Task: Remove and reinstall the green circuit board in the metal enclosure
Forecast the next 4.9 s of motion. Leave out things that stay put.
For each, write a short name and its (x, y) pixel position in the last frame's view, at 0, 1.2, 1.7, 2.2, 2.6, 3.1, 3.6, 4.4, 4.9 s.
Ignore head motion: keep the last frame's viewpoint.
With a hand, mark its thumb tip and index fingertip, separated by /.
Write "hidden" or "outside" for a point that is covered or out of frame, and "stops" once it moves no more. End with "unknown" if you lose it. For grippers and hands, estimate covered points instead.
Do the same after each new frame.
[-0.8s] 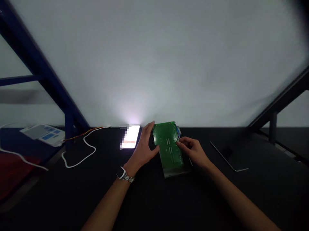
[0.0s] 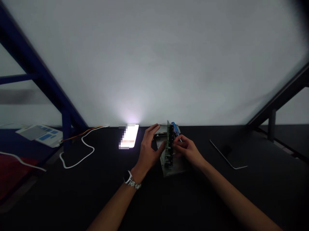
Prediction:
green circuit board: (169, 146) (173, 142) (166, 143) (168, 149) (168, 149) (170, 150) (167, 147) (162, 137) (160, 146)
left hand: (166, 142)/(162, 127) (166, 140)/(171, 139) (168, 142)/(173, 146) (164, 138)/(178, 145) (162, 138)/(173, 162) (166, 140)/(180, 155) (158, 137)/(167, 146) (163, 137)/(165, 133) (159, 135)/(168, 134)
right hand: (173, 145)/(176, 143) (179, 137)/(183, 138) (170, 148)/(171, 143) (172, 146)/(181, 160) (170, 143)/(178, 155) (171, 149)/(176, 160) (176, 141)/(181, 148) (165, 154)/(169, 151) (167, 145)/(165, 143)

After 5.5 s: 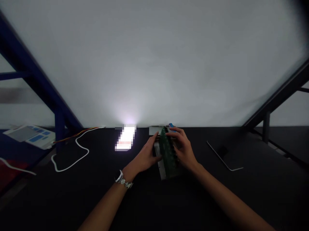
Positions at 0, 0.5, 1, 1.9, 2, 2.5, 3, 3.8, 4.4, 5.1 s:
green circuit board: (168, 151) (168, 146) (165, 145) (171, 149) (174, 149) (168, 147) (166, 145) (168, 141) (171, 141) (167, 149)
left hand: (163, 156)/(161, 132) (164, 147)/(158, 125) (157, 146)/(146, 121) (166, 145)/(158, 129) (169, 147)/(162, 131) (158, 138)/(160, 136) (162, 138)/(172, 138) unknown
right hand: (170, 143)/(166, 135) (175, 143)/(171, 133) (176, 142)/(173, 143) (171, 154)/(170, 146) (171, 156)/(171, 147) (176, 145)/(179, 139) (167, 147)/(166, 139) (172, 144)/(174, 139) (174, 142)/(173, 136) (170, 147)/(171, 153)

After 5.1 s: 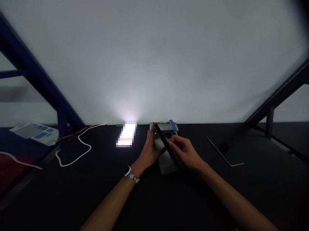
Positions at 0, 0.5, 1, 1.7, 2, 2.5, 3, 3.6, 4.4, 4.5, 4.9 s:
green circuit board: (167, 145) (165, 139) (167, 144) (170, 141) (167, 144) (168, 141) (159, 143) (166, 137) (164, 148) (163, 149) (167, 142)
right hand: (169, 142)/(171, 149) (175, 141)/(176, 142) (175, 145)/(171, 139) (172, 145)/(172, 140) (176, 140)/(180, 135) (174, 139)/(172, 131) (167, 144)/(167, 141) (172, 139)/(172, 135) (165, 143)/(168, 135) (164, 144)/(167, 139) (173, 138)/(174, 144)

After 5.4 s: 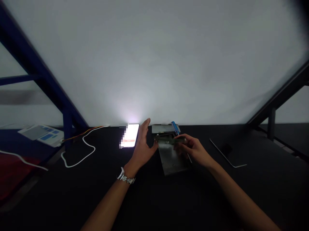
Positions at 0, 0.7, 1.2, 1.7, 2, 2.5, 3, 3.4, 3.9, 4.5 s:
green circuit board: (170, 141) (175, 152) (176, 143) (171, 144) (174, 142) (162, 146) (166, 143) (167, 142) (168, 134) (175, 143)
left hand: (159, 141)/(151, 120) (171, 140)/(165, 131) (161, 134)/(164, 134) (157, 132)/(162, 133) (162, 136)/(165, 136) (155, 132)/(170, 142) (165, 136)/(170, 135) (167, 139)/(164, 128) (161, 138)/(159, 126) (169, 151)/(169, 133)
right hand: (178, 144)/(176, 141) (170, 147)/(169, 141) (174, 144)/(171, 138) (178, 139)/(178, 135) (179, 137)/(179, 132) (172, 146)/(167, 138) (169, 149)/(169, 140) (170, 151)/(169, 140) (178, 141)/(177, 137) (176, 141)/(176, 132)

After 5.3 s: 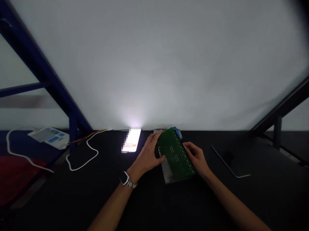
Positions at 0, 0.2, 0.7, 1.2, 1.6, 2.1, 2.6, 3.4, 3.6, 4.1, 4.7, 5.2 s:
green circuit board: (175, 153) (173, 153) (170, 150) (171, 157) (175, 157) (169, 156) (170, 161) (170, 164) stops
left hand: (165, 156)/(163, 131) (162, 155)/(163, 131) (160, 150)/(156, 125) (162, 147)/(161, 130) (173, 151)/(168, 139) (161, 143)/(162, 142) (161, 149)/(159, 150) (161, 151)/(159, 153) (157, 144)/(157, 145) (159, 142)/(162, 142) (163, 145)/(165, 142) (175, 160)/(176, 162)
right hand: (183, 148)/(181, 148) (183, 147)/(181, 152) (181, 149)/(178, 148) (180, 151)/(181, 151) (175, 154)/(177, 152) (176, 151)/(177, 145) (174, 150)/(174, 146) (168, 158)/(172, 160) (169, 157)/(173, 159) (171, 158)/(175, 160) (180, 154)/(179, 150) (178, 155)/(179, 148)

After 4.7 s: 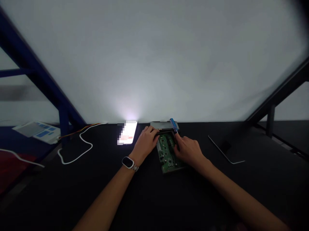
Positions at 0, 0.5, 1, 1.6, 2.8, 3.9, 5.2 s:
blue-handled screwdriver: (176, 131) (176, 131) (176, 131) (179, 132) (164, 114) (186, 124) (176, 116)
left hand: (159, 136)/(162, 133) (172, 150)/(173, 151) (174, 152)/(173, 155) (181, 159)/(181, 155) (181, 162)/(179, 160) (162, 144)/(160, 142) (161, 140)/(163, 140)
right hand: (177, 145)/(176, 140) (175, 145)/(177, 139) (175, 145)/(176, 139) (179, 135)/(181, 138) (159, 119)/(160, 123) (179, 126)/(177, 129) (168, 123)/(170, 127)

